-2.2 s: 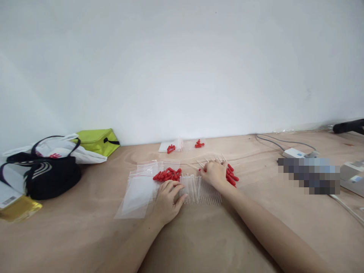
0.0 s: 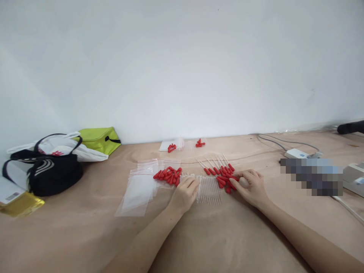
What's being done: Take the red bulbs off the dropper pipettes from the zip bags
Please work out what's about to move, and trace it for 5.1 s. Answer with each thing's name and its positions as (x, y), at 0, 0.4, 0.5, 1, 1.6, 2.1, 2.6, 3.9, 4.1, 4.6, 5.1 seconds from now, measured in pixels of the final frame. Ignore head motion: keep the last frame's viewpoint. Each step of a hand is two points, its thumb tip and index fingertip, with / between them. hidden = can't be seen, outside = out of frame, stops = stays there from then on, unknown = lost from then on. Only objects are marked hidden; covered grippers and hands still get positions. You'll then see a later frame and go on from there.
red rubber bulb: (212, 171) (212, 171) (212, 171) (212, 171) (213, 167) (214, 164) (212, 195) (209, 198) (221, 183) (232, 176) hidden
clear glass pipette tube: (205, 163) (205, 163) (205, 163) (205, 163) (207, 160) (208, 157) (199, 197) (198, 198) (186, 188) (194, 184) (203, 189)
left hand: (195, 185)/(200, 185) (207, 213)/(205, 190) (205, 212)/(206, 191) (216, 210)/(214, 188) (224, 202)/(217, 184) (224, 199)/(216, 180) (193, 196)/(196, 190) (191, 195)/(191, 197) (183, 190)/(187, 187) (192, 183)/(198, 177) (200, 187)/(205, 183)
right hand: (232, 180)/(232, 178) (228, 179)/(228, 178) (227, 180)/(228, 179) (224, 182)/(224, 179) (211, 169)/(214, 171) (216, 165)/(216, 168) (216, 196)/(213, 193) (214, 197)/(212, 199) (226, 185)/(221, 182) (232, 175)/(234, 176) (228, 177)/(231, 180)

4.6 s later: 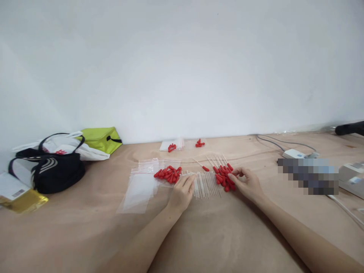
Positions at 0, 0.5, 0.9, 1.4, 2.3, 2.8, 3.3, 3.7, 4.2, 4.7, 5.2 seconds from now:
clear glass pipette tube: (193, 183) (202, 187) hidden hidden hidden hidden hidden hidden hidden hidden hidden
red rubber bulb: (206, 169) (206, 169) (206, 169) (205, 168) (203, 195) (204, 197) (224, 171) (235, 174) hidden hidden hidden
clear glass pipette tube: (198, 162) (198, 162) (198, 162) (198, 163) (195, 196) (196, 197) (187, 183) (206, 183) hidden hidden hidden
left hand: (192, 181)/(198, 176) (199, 185)/(204, 182) (207, 193)/(207, 183) (195, 189)/(192, 180) (195, 195)/(196, 196) (194, 195)/(195, 198) (185, 187)/(192, 179) (205, 185)/(209, 186) (219, 204)/(211, 189) (212, 200)/(204, 181) (191, 200)/(185, 184)
right hand: (231, 174)/(233, 175) (227, 176)/(230, 179) (218, 168)/(220, 171) (205, 168)/(208, 170) (204, 196)/(203, 194) (208, 197)/(206, 198) (228, 178)/(223, 172) (237, 174)/(239, 176) (236, 174)/(236, 178) (230, 165)/(232, 170) (232, 163)/(233, 169)

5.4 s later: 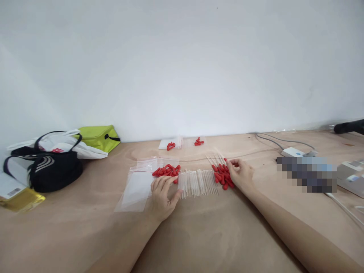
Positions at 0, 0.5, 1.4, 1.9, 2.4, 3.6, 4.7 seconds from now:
red rubber bulb: (227, 162) (199, 189) (204, 192) (234, 165) (242, 174) hidden (238, 174)
clear glass pipette tube: (220, 153) (191, 190) (192, 192) (185, 180) (203, 182) hidden hidden
red rubber bulb: hidden hidden hidden hidden hidden (232, 161) (199, 198)
clear glass pipette tube: hidden hidden hidden hidden hidden (229, 151) (191, 197)
left hand: (179, 189)/(178, 179) (192, 190)/(192, 189) (186, 191)/(188, 194) (184, 184)/(190, 174) (208, 188)/(208, 189) (187, 199)/(191, 188) (188, 197)/(193, 196)
right hand: (227, 164)/(228, 167) (201, 190)/(202, 189) (209, 193)/(206, 195) (238, 169)/(237, 165) (238, 174)/(238, 177) (230, 159)/(231, 165) (200, 197)/(201, 198)

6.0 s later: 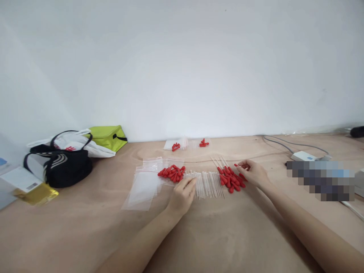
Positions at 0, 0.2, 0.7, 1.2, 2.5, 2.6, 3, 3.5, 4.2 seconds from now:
clear glass pipette tube: (195, 184) (209, 183) hidden hidden hidden hidden hidden hidden hidden
red rubber bulb: hidden hidden hidden (232, 169) (200, 196) (200, 197) (201, 199) (201, 201) (230, 166)
clear glass pipette tube: hidden hidden hidden (224, 161) (193, 196) (193, 197) (193, 199) (195, 200) (185, 182)
left hand: (193, 185)/(199, 180) (206, 185)/(212, 182) (222, 201)/(220, 188) (194, 199)/(195, 194) (193, 195)/(195, 195) (193, 195)/(195, 196) (193, 197)/(194, 200) (193, 198)/(194, 201) (181, 189)/(189, 178)
right hand: (238, 167)/(238, 166) (240, 170)/(240, 170) (236, 168)/(238, 173) (230, 167)/(234, 174) (201, 197)/(199, 194) (201, 197)/(200, 196) (202, 200)/(204, 201) (204, 203)/(204, 204) (231, 169)/(229, 165)

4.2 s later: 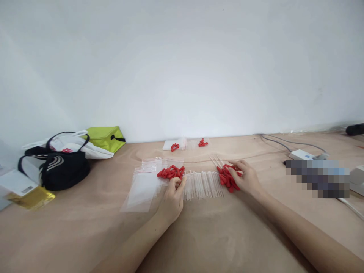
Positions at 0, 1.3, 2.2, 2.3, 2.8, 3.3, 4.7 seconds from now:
red rubber bulb: hidden (227, 169) (205, 195) (204, 196) (202, 198) (203, 200) (243, 170)
clear glass pipette tube: hidden (220, 161) (196, 195) (196, 196) (195, 198) (196, 200) (206, 186)
left hand: (180, 189)/(188, 178) (196, 201)/(196, 195) (192, 195)/(194, 190) (194, 196)/(196, 195) (193, 197)/(196, 199) (193, 199)/(197, 202) (202, 185)/(208, 186)
right hand: (230, 168)/(228, 165) (224, 167)/(232, 171) (209, 197)/(212, 200) (207, 198)/(210, 201) (204, 198)/(203, 197) (209, 200)/(205, 202) (237, 170)/(241, 173)

